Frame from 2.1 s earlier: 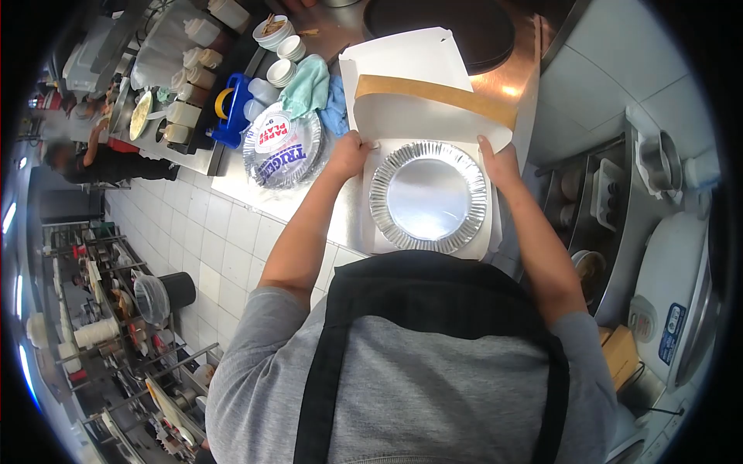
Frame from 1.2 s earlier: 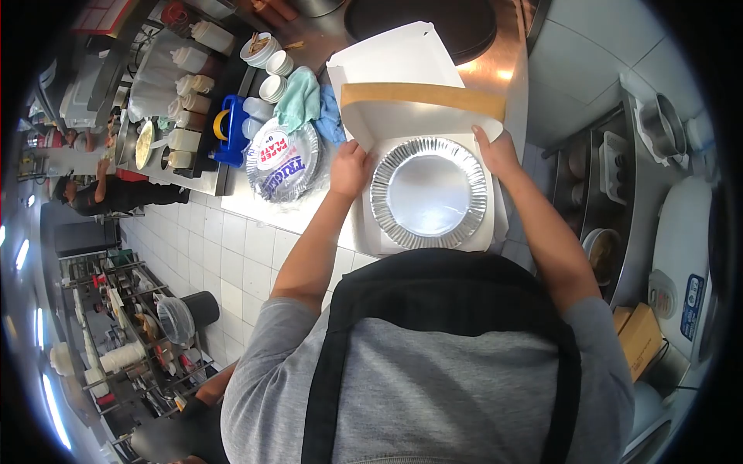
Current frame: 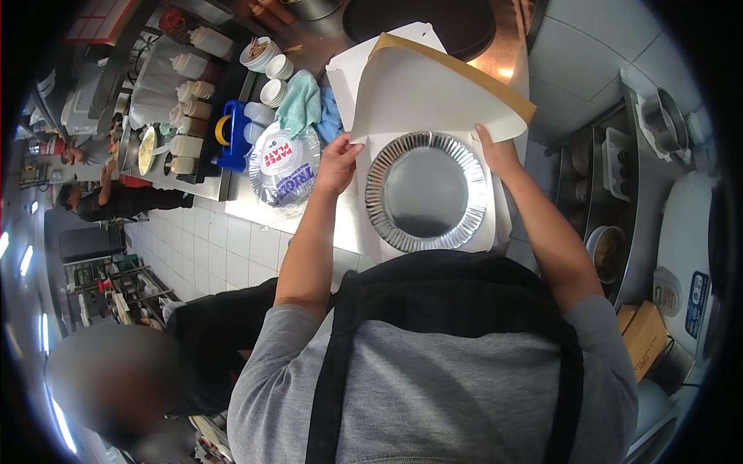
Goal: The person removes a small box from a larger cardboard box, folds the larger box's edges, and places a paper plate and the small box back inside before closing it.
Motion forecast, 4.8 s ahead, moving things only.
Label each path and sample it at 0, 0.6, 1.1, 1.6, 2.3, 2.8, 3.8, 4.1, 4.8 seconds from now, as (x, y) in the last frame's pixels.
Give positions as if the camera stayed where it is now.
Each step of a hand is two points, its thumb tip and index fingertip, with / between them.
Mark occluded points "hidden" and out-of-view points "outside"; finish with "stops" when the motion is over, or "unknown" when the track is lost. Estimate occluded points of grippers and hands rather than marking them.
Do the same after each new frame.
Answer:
brown Mann Hann takeout box: (430, 142) (424, 162) (421, 155) (418, 154) (435, 182) (429, 203) (439, 157) stops
silver foil paper plate: (426, 191) (428, 193) (428, 192) (424, 194) (428, 217) hidden hidden hidden hidden
left hand: (362, 145)/(361, 135) (364, 159)/(370, 147) (376, 148)/(366, 151) (372, 148)/(366, 148) (383, 172)/(377, 143) (384, 243)/(383, 187) (410, 208)/(388, 177) (409, 208)/(386, 179) (404, 210)/(389, 186)
right hand: (479, 126)/(477, 118) (472, 128)/(472, 122) (468, 134)/(469, 127) (464, 143)/(468, 126) (482, 166)/(473, 141) (492, 230)/(472, 192) (486, 206)/(497, 171) (485, 204)/(498, 166) (478, 210)/(490, 175)

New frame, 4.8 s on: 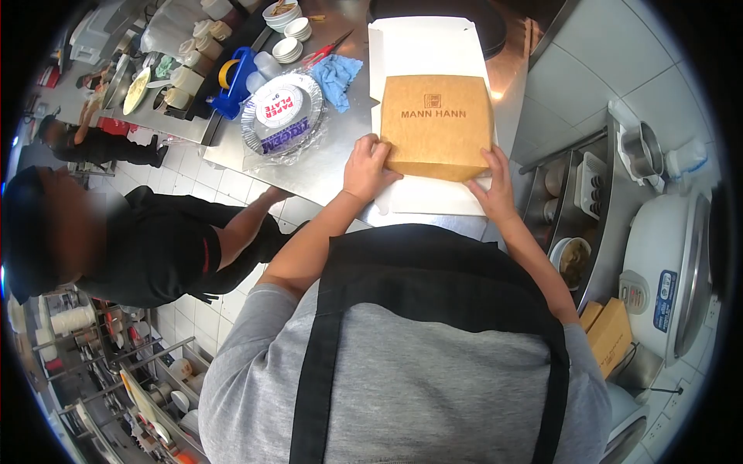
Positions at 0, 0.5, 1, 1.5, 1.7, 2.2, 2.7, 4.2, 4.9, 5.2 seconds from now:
brown Mann Hann takeout box: (435, 128) (444, 123) (448, 122) (442, 121) (441, 121) (438, 119) (445, 137) (455, 188) (454, 186) (467, 182)
left hand: (395, 173)/(388, 143) (433, 175)/(433, 143) (434, 178)/(437, 147) (432, 179)/(433, 152) (431, 184)/(434, 155) (410, 127)/(394, 99) (409, 133)/(388, 103) (382, 183)/(395, 184) (393, 198)/(402, 188) (414, 196)/(400, 164)
right hand: (466, 183)/(484, 149) (485, 177)/(493, 167) (487, 183)/(500, 171) (479, 173)/(485, 170) (486, 171)/(494, 159) (482, 119)/(485, 106) (483, 105)/(496, 99) (542, 107)/(502, 103) (495, 275)/(480, 184) (553, 139)/(549, 109)

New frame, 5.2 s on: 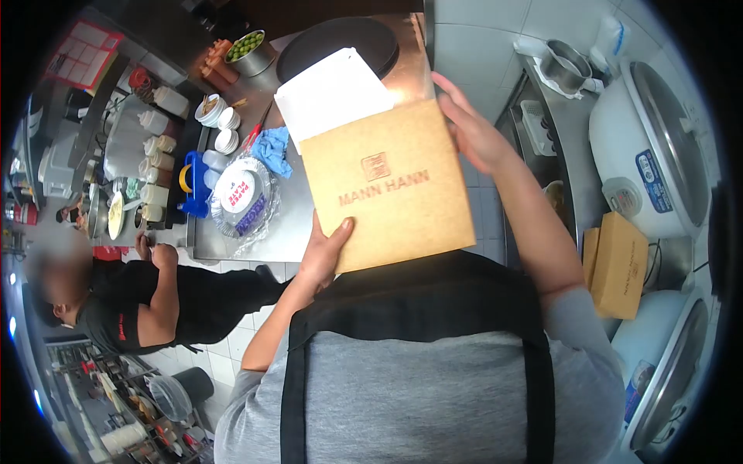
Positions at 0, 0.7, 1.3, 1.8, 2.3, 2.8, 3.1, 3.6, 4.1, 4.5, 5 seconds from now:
brown Mann Hann takeout box: (389, 186) (369, 200) (523, 169) (635, 281) (630, 282) (632, 279) (622, 275) (596, 232) stops
unfolded white and brown takeout box: (334, 95) (334, 95) (334, 95) (334, 95) (334, 95) (334, 95) (334, 95) (351, 142) (334, 147) stops
left hand: (351, 218)/(335, 198) (305, 193)/(316, 189) (337, 206)/(359, 188) (388, 231)/(383, 197) (387, 231)/(392, 214) (386, 231)/(391, 215) (382, 233)/(378, 219) (362, 215)/(362, 210) (354, 204)/(352, 198) (359, 196)/(359, 192) (361, 202)/(363, 195)
right hand: (432, 109)/(428, 85) (404, 172)/(401, 160) (542, 241)/(531, 228) (621, 336)/(623, 349) (591, 291)/(620, 274) (597, 296)/(625, 277) (584, 302)/(617, 276) (453, 200)/(447, 185) (380, 195)/(382, 187) (376, 185)/(378, 181) (377, 183)/(378, 182)

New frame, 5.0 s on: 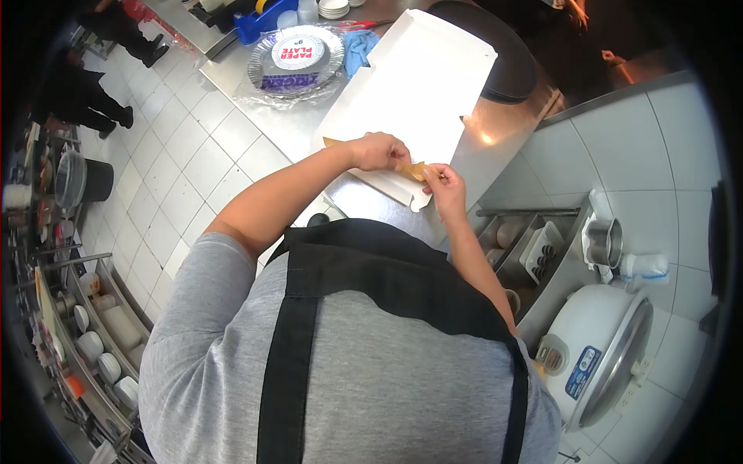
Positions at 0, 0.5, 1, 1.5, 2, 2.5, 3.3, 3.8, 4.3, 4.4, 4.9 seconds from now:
unfolded white and brown takeout box: (412, 100) (413, 96) (413, 95) (417, 88) (423, 82) (423, 87) (429, 89) (514, 63) (535, 99) (551, 120) (447, 139)
stack of flat white box blanks: (395, 189) (395, 189) (395, 189) (395, 189) (395, 189) (395, 189) (395, 189) (419, 117) (389, 124) (393, 122) (406, 166)
left hand: (397, 170)/(403, 166) (399, 162)/(399, 158) (403, 167)/(403, 166) (375, 150)/(373, 146) (339, 118)/(343, 110) (358, 142)/(360, 138) (356, 132)/(369, 124) (370, 137)/(384, 103) (337, 148)/(356, 100) (341, 146)/(362, 97) (323, 103)/(327, 84)
right hand: (423, 170)/(424, 170) (429, 177)/(431, 177) (418, 178)/(421, 177) (429, 159)/(437, 152) (404, 141)/(404, 137) (393, 147)/(391, 142) (376, 141)/(374, 136) (606, 101)/(600, 88) (667, 205)/(668, 198) (668, 221)/(670, 212) (597, 118)/(587, 101)

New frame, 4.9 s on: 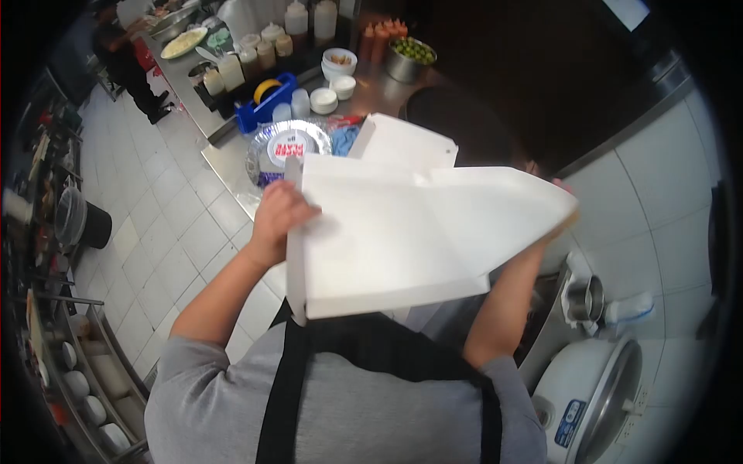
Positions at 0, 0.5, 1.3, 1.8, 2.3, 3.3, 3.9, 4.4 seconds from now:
unfolded white and brown takeout box: (424, 238) (383, 200) (360, 200) (343, 198) (345, 199) (380, 242) (411, 221) (413, 220)
left hand: (313, 227)/(316, 213) (338, 268)/(347, 267) (347, 282)/(348, 280) (326, 281)/(323, 278) (314, 268)/(308, 269) (270, 240)/(290, 215) (392, 286)/(398, 285) (411, 286)/(413, 287)
right hand: (561, 198)/(553, 182) (446, 260)/(457, 240) (356, 271)/(357, 268) (341, 260)/(343, 256) (336, 261)/(338, 258) (412, 308)/(408, 311) (417, 328)/(417, 312) (424, 317)/(427, 312)

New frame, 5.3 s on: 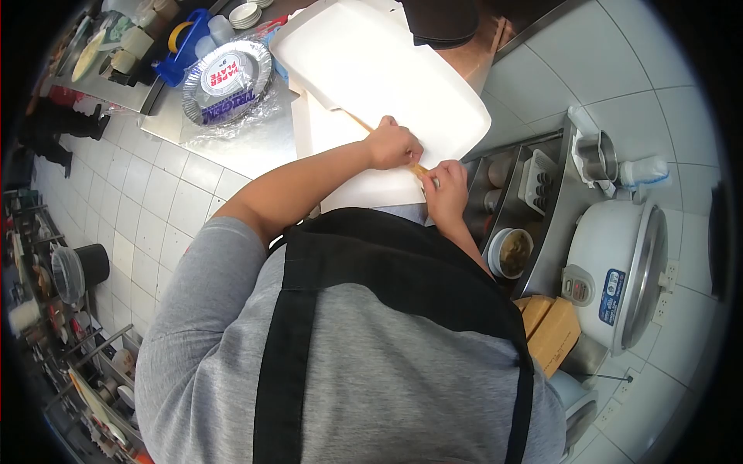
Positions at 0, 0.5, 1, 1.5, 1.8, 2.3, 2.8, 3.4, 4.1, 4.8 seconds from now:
unfolded white and brown takeout box: (381, 84) (374, 59) (278, 40) (332, 95) (353, 85) (347, 66) stops
plastic-wrapped pack of paper plates: (228, 82) (228, 82) (228, 82) (228, 82) (228, 82) (221, 78) (223, 76) (204, 82) (202, 102) (189, 95)
silver foil paper plate: hidden hidden hidden hidden hidden hidden hidden hidden (221, 131) (328, 109)
left hand: (407, 163)/(408, 164) (393, 101)/(398, 96) unknown
right hand: (424, 178)/(431, 178) (475, 169)/(497, 155) (425, 92)/(472, 15) (419, 96)/(439, 68) (419, 98)/(441, 75) (439, 111)/(459, 90) (437, 118)/(452, 99) (326, 115)/(313, 99) (259, 138)/(244, 136) (345, 159)/(338, 153)

